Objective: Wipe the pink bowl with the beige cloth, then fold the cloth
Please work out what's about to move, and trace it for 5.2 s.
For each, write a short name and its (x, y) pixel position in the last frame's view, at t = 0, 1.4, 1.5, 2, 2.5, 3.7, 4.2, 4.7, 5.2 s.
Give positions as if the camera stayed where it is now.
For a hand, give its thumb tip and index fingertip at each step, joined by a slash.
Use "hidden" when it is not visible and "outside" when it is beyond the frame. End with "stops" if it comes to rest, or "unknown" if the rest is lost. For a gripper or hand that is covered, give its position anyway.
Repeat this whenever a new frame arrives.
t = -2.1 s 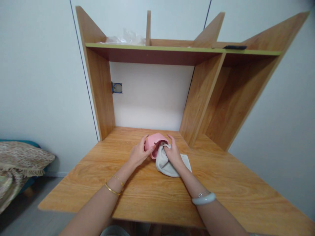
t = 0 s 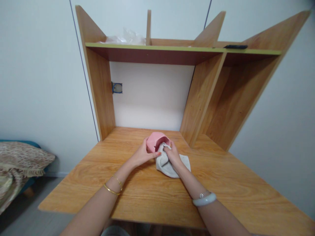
left hand: (160, 153)/(152, 137) (156, 148)/(148, 134) (158, 150)/(148, 134) (160, 154)/(152, 140) (157, 153)/(151, 141) (158, 152)/(152, 145) (156, 152)/(150, 142) (156, 148)/(150, 136) (159, 153)/(151, 136)

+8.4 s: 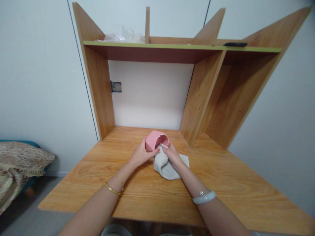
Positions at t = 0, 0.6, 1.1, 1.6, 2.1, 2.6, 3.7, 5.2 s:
left hand: (158, 151)/(152, 138) (157, 156)/(151, 141) (158, 150)/(147, 133) (159, 153)/(152, 138) (160, 154)/(152, 138) (156, 153)/(151, 139) (158, 151)/(151, 138) (160, 154)/(150, 135)
right hand: (159, 147)/(161, 141) (162, 147)/(165, 137) (162, 144)/(165, 137) (160, 144)/(163, 140) (160, 147)/(165, 139) (161, 145)/(164, 135) (158, 147)/(163, 142) unknown

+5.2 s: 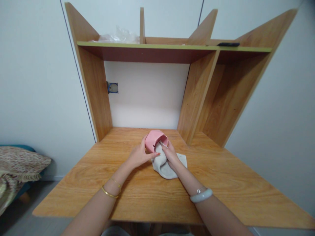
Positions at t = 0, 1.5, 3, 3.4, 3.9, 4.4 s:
pink bowl: (156, 140) (154, 143) (151, 143) (145, 140) (147, 141) (152, 139)
left hand: (158, 154)/(148, 135) (152, 146)/(145, 133) (151, 149)/(144, 141) (142, 140)/(139, 141) (142, 139)/(142, 144) (150, 142)/(145, 142)

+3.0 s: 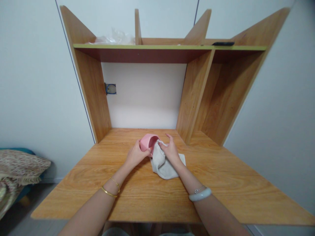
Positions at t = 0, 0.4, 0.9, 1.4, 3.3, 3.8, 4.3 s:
pink bowl: (149, 143) (143, 141) (145, 141) (150, 139) (186, 147) stops
left hand: (150, 149)/(143, 141) (140, 141)/(138, 142) (140, 140)/(141, 144) (149, 142)/(143, 142) (151, 151)/(152, 151) (152, 152)/(153, 152) (154, 156)/(154, 152)
right hand: (160, 143)/(166, 135) (158, 144)/(160, 139) (164, 141)/(162, 138) (161, 138)/(159, 136) (194, 144)/(191, 142) (194, 144)/(192, 144) (197, 139)/(198, 140)

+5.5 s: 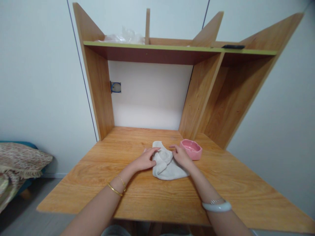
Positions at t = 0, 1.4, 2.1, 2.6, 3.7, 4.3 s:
beige cloth: (168, 163) (157, 165) (157, 165) (151, 162) (151, 165) (151, 165)
left hand: (154, 164)/(161, 151) (137, 146)/(136, 149) (143, 154)/(141, 154) (133, 156)/(128, 157) (145, 156)/(147, 154) (146, 150)/(145, 152)
right hand: (174, 152)/(169, 148) (166, 153)/(163, 152) (164, 158)/(161, 155) (164, 159)/(161, 154) (161, 155)/(160, 155) (170, 150)/(165, 148)

